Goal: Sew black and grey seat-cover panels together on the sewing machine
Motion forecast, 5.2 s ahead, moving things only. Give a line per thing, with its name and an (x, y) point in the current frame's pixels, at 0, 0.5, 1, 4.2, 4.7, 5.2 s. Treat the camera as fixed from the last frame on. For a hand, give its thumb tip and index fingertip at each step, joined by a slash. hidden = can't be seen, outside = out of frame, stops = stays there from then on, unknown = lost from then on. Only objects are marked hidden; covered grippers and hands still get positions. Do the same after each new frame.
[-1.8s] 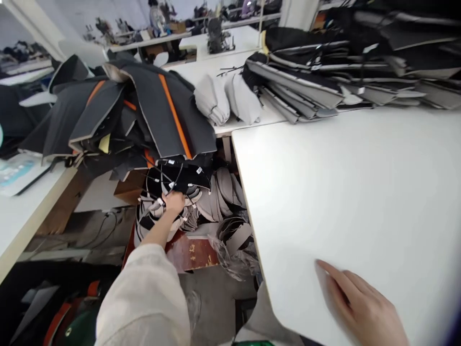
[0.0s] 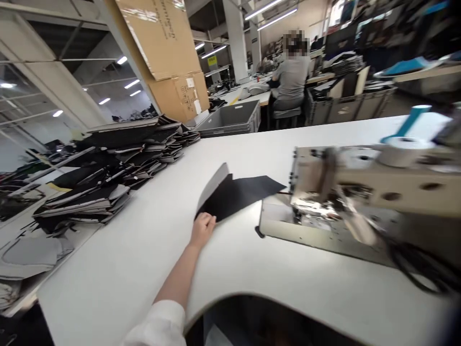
black seat-cover panel: (234, 193) (226, 211) (224, 210) (249, 240) (272, 255) (297, 263)
narrow grey fabric piece: hidden hidden hidden hidden (251, 248) (265, 246)
left hand: (216, 218)/(216, 227) (215, 235)/(215, 246) (215, 235)/(213, 244) unknown

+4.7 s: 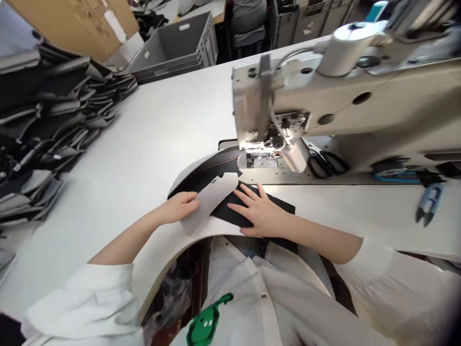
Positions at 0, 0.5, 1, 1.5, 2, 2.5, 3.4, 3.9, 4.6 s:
black seat-cover panel: (230, 200) (252, 200) (257, 195) (245, 192) (242, 196) (240, 194) (242, 193) (242, 192) (243, 189)
narrow grey fabric piece: (210, 200) (225, 194) (227, 185) (224, 179) (229, 175) (228, 175) (230, 174) (233, 173) (233, 167)
left hand: (197, 202)/(195, 210) (235, 192)/(249, 175) (234, 181)/(250, 168) (227, 174)/(247, 169) (229, 173)/(249, 168) (228, 174)/(249, 168) (232, 175)/(251, 165) (231, 175)/(246, 168) (237, 168)/(250, 164)
right hand: (240, 230)/(228, 205) (286, 192)/(270, 196) (313, 184)/(294, 178) (265, 198)/(251, 199) (260, 195)/(249, 187) (263, 202)/(246, 203) (261, 207)/(248, 198) (263, 204)/(248, 200) (268, 195)/(253, 190)

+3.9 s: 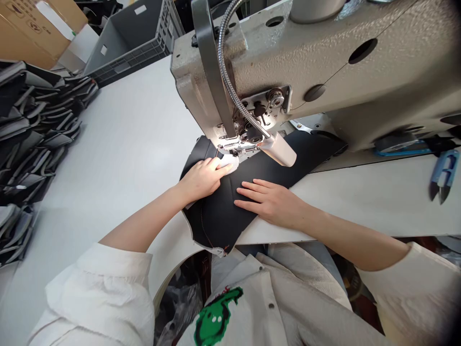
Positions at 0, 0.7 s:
left hand: (215, 176)/(231, 165) (220, 167)/(235, 160)
right hand: (254, 204)/(237, 202) (258, 193)/(241, 190)

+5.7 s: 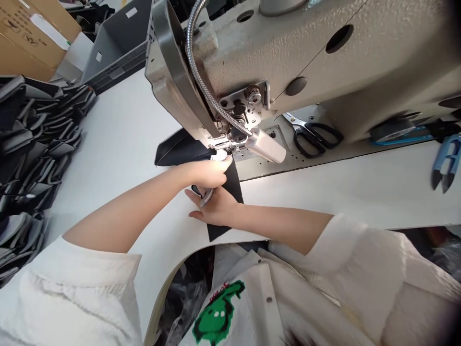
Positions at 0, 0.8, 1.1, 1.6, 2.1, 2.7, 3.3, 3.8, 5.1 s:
black seat-cover panel: (209, 173) (202, 158) (199, 148) (192, 131) (188, 116) (190, 111) (190, 200) (195, 237) hidden
narrow grey fabric piece: (212, 175) (223, 167) (224, 164) hidden hidden hidden (228, 211) hidden hidden
left hand: (216, 180)/(226, 158) (223, 180)/(228, 180) (224, 178)/(230, 176) (223, 157)/(226, 159) (222, 153)/(226, 154) (215, 155)/(213, 145) (209, 227)/(209, 218) (198, 229)/(184, 187) unknown
right hand: (191, 214)/(187, 191) (207, 224)/(201, 223) (240, 187)/(237, 182) (241, 186)/(235, 178) (241, 184)/(237, 179) (242, 185)/(234, 180) (241, 186)/(227, 182) (203, 226)/(210, 232) outside

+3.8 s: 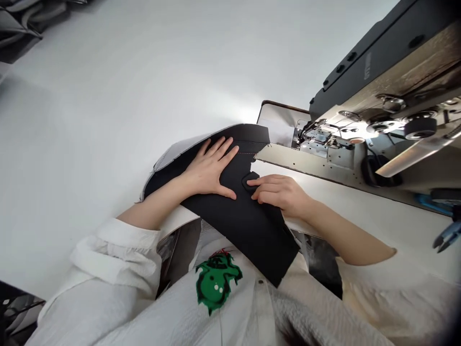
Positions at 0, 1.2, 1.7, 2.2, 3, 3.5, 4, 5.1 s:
black seat-cover panel: (234, 202) hidden (321, 247) (256, 208) (279, 220) (282, 217) (284, 214) (281, 190)
wide curved grey panel: hidden outside outside (250, 175) (267, 155) (275, 152) (275, 149) (279, 129)
right hand: (258, 197)/(256, 205) outside (404, 302)/(381, 298) (244, 186)/(238, 172) (299, 196)/(292, 186) (305, 193)/(295, 183) (310, 192)/(301, 186) (313, 172)/(300, 162)

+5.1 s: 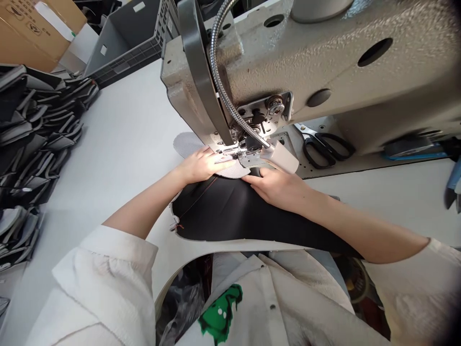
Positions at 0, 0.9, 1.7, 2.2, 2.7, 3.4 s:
black seat-cover panel: (238, 210) (234, 212) (230, 202) (224, 200) (220, 193) (218, 192)
narrow grey fabric piece: hidden (277, 227) (275, 219) (265, 222) (254, 216) (254, 214)
wide curved grey panel: (212, 158) (198, 147) (224, 160) hidden hidden hidden
left hand: (212, 164)/(233, 161) (231, 169)/(236, 167) (227, 162)/(234, 162) (226, 162)/(233, 165) (225, 155)/(233, 157) (227, 155)/(232, 158)

